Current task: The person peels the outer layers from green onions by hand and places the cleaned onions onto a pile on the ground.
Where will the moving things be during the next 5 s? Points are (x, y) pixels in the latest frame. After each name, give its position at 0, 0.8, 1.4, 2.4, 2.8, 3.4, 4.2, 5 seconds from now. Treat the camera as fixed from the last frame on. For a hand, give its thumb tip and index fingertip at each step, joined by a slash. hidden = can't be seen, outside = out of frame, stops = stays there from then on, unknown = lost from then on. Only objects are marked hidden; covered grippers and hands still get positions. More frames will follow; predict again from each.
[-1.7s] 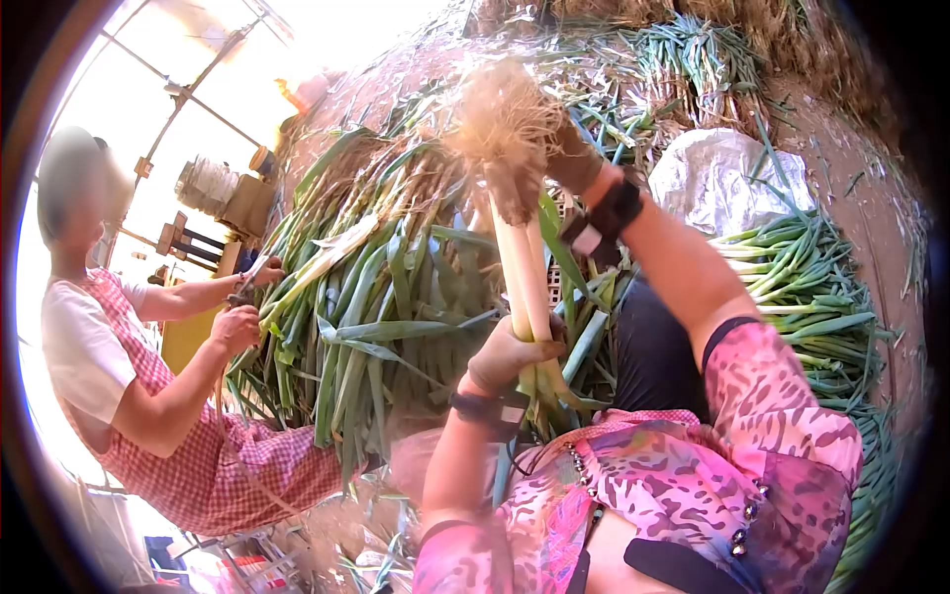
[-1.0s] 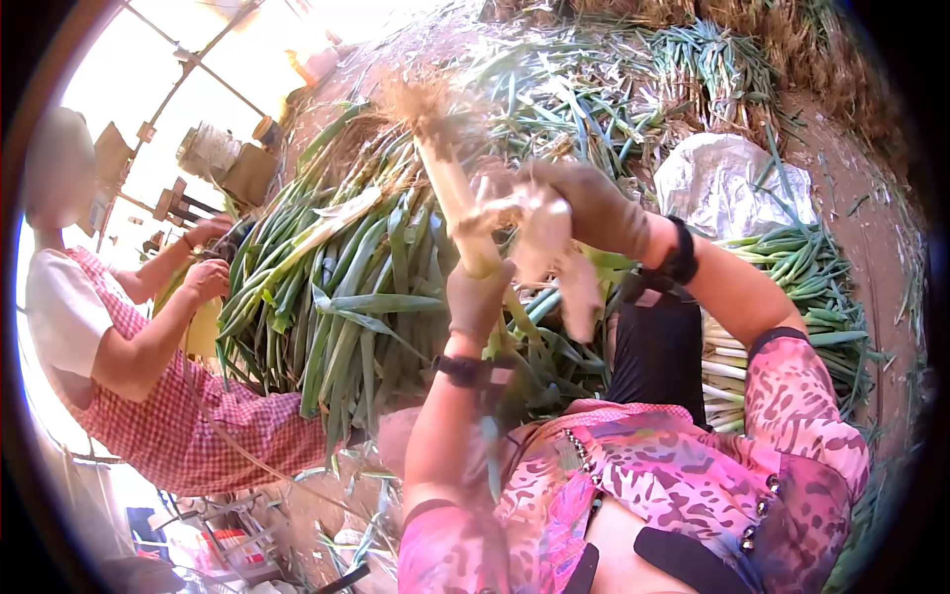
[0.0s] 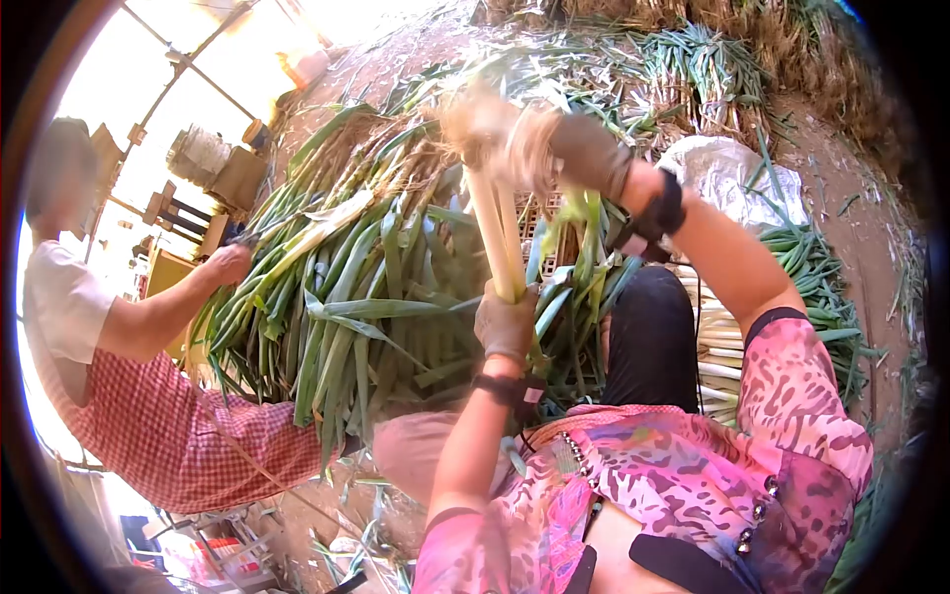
bunch of green onions: (506, 267) (515, 269) (475, 280) (183, 116) (238, 133) (245, 167) (427, 223) (812, 322)
onion peels and leaves: (542, 171) (511, 202) (582, 78) (562, 123) hidden hidden hidden hidden
left hand: (535, 287)/(515, 289) (540, 292)/(521, 295) (508, 289)/(496, 286) unknown
right hand: (540, 147)/(539, 141) (516, 174)/(517, 165) (579, 47)/(582, 52) (496, 342)/(489, 336) (346, 191)/(348, 164) (363, 242)/(373, 232) (564, 167)/(509, 132) (799, 310)/(800, 318)

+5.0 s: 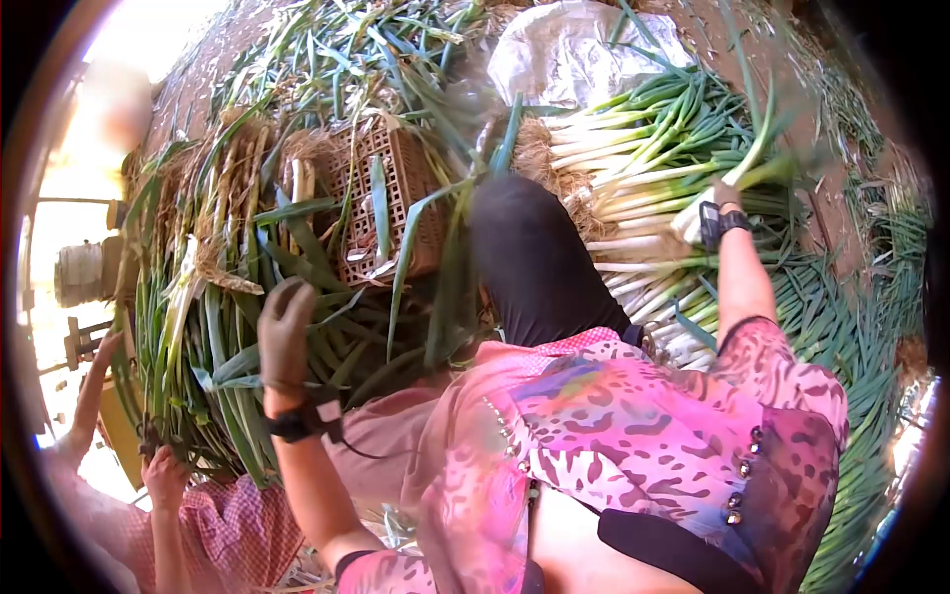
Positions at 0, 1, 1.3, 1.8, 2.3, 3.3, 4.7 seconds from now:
green onion with dry skin: hidden (462, 210) (461, 198) (373, 129) (309, 198) (257, 270) (337, 295)
thin green onion: hidden hidden hidden hidden hidden (311, 151) (341, 325)
left hand: (305, 289)/(305, 278) (475, 243)/(460, 235) (480, 213)/(476, 210) (403, 154)/(383, 149) (334, 218)/(337, 223) (265, 298)/(287, 273) (379, 394)/(391, 364)
right hand: (713, 170)/(716, 177) (468, 195)/(472, 200) (449, 179)/(449, 188) (370, 123)/(375, 130) (445, 169)/(442, 163) (319, 164)/(317, 169) (299, 259)/(278, 252)

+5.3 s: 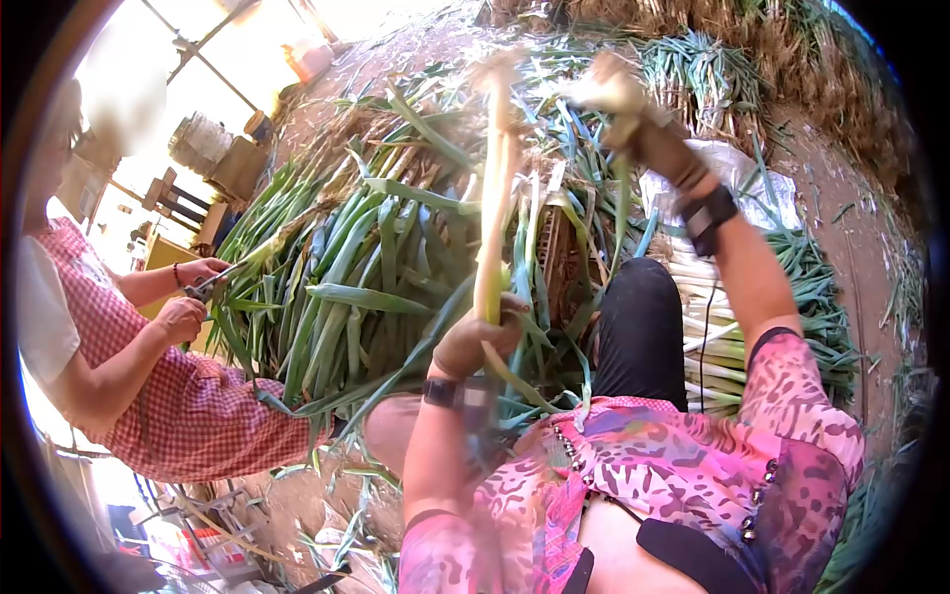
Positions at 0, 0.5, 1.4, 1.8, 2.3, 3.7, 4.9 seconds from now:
green onion with dry skin: (488, 275) (475, 287) (320, 210) (325, 176) (636, 180) (756, 239) hidden
thin green onion: (496, 275) (481, 287) (320, 213) (325, 184) (640, 186) (754, 246) hidden
onion peels and leaves: (613, 101) (644, 73) hidden hidden hidden hidden hidden
left hand: (500, 331)/(527, 306) (493, 340)/(508, 325) (326, 191)/(332, 192) (324, 130)/(321, 119) (596, 214)/(586, 184) (510, 276)/(505, 274) (508, 263)/(495, 261)
right hand: (620, 125)/(604, 128) (648, 66)/(636, 62) (690, 294)/(693, 290) (624, 116)/(631, 114) (700, 139)/(688, 118) (766, 225)/(764, 225) (528, 215)/(541, 223)

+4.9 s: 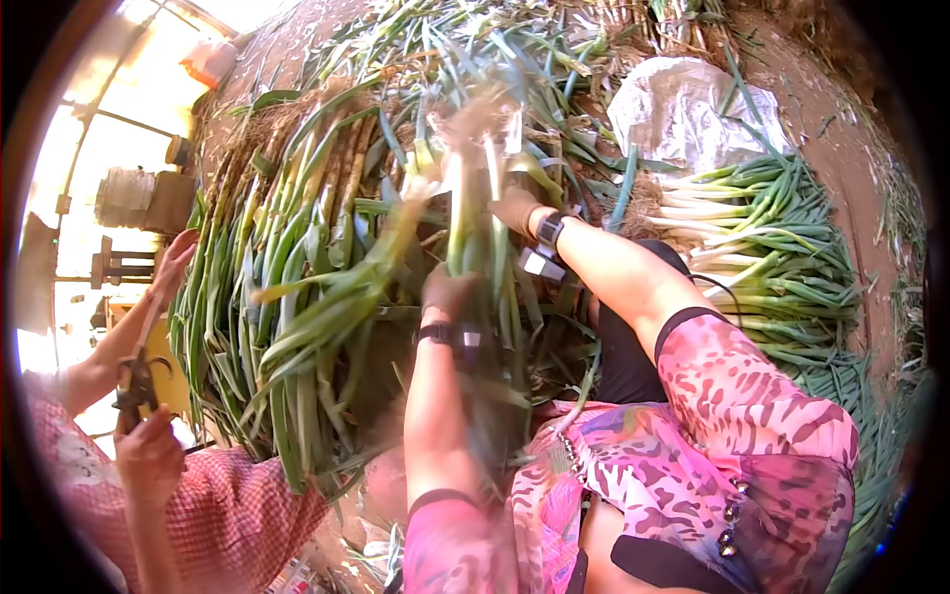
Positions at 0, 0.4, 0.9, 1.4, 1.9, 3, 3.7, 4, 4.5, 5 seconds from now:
bunch of green onions: (472, 245) (459, 251) (450, 243) (446, 237) (435, 284) (460, 251) (449, 248) (444, 305) (417, 328) (449, 316)
left hand: (478, 275)/(462, 269) (458, 293)/(459, 272) (440, 279)/(453, 263) (458, 261)/(452, 247) (458, 295)/(451, 281) (466, 259)/(466, 245) (453, 258)/(453, 235) (481, 303)/(456, 247) (440, 346)/(445, 312) (486, 335)/(474, 322)
right hand: (488, 203)/(505, 205) (464, 197)/(461, 190) (446, 194)/(443, 198) (435, 204)/(430, 195) (508, 100)/(507, 113) (428, 188)/(440, 196) (423, 219)/(423, 191) (368, 257)/(366, 217) (411, 291)/(374, 173) outside

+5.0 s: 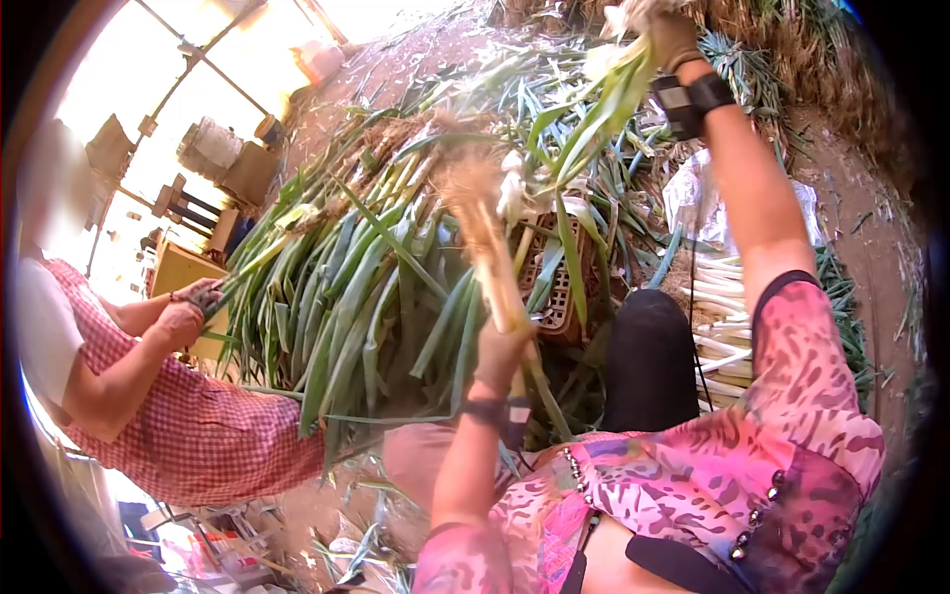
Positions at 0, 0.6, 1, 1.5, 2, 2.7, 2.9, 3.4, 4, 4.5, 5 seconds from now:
bunch of green onions: (506, 304) (534, 278) (549, 274) (511, 298) (501, 262) (584, 264) (579, 270) (571, 282) (572, 275) (562, 293) (587, 236)
onion peels and leaves: (616, 82) (505, 231) (522, 200) (689, 95) (669, 152) hidden hidden hidden hidden hidden hidden
left hand: (534, 324)/(525, 314) (554, 289)/(531, 290) (564, 290)/(539, 286) (541, 318)/(520, 317) (530, 279)/(525, 273) (556, 213)/(565, 201) (588, 262)/(588, 236) (591, 268)/(590, 257) (593, 266)/(588, 257) (579, 274)/(577, 260) (488, 170)/(438, 151)
right hand: (618, 40)/(624, 36) (516, 231)/(521, 193) (538, 196)/(537, 180) (693, 45)/(695, 51) (686, 151)/(679, 157) (572, 186)/(548, 181) (549, 209)/(536, 209) (620, 105)/(623, 119) (581, 138)/(570, 130) (605, 59)/(611, 51) (560, 212)/(553, 200)

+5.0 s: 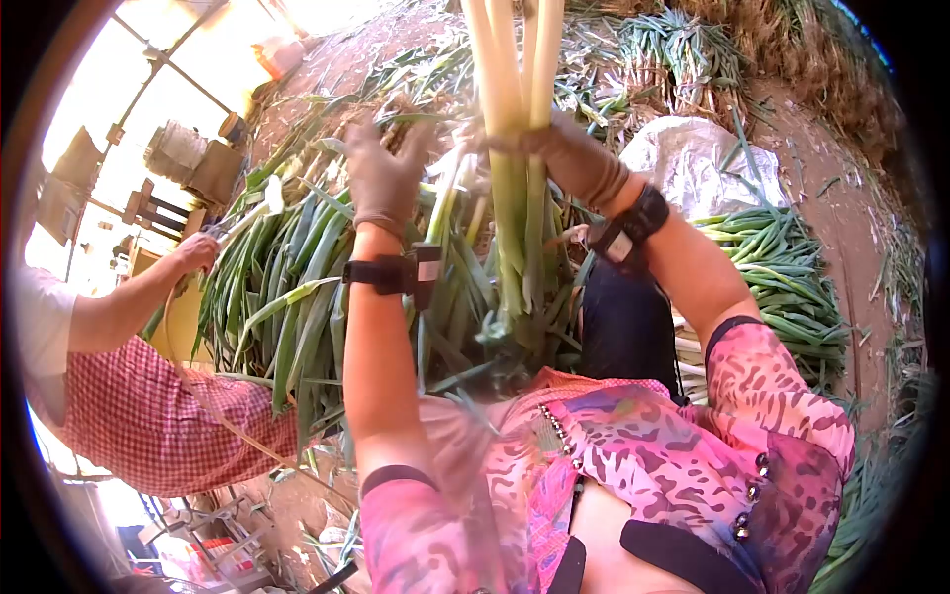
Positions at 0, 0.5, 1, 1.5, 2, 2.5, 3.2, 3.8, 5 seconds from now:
bunch of green onions: (518, 163) (413, 124) (281, 137) (296, 115) (629, 169) (811, 283) (728, 300) (726, 283) hidden
bunch of green onions: hidden hidden hidden hidden hidden (507, 219) (507, 219) (448, 216) (455, 184)
left hand: (428, 122)/(384, 114) (443, 125)/(452, 112) (274, 114)/(284, 103) (298, 92)/(289, 76) (641, 193)/(633, 179) (575, 155)/(567, 135) (493, 282)/(485, 277) (458, 251)/(430, 227) (442, 177)/(450, 189)
right hand: (493, 148)/(488, 142) (480, 183)/(489, 138) (518, 189)/(532, 191) (548, 177)/(537, 144) (634, 155)/(621, 130) (799, 277)/(807, 278) (707, 308)/(710, 301) (680, 286)/(685, 288) (458, 154)/(445, 164)

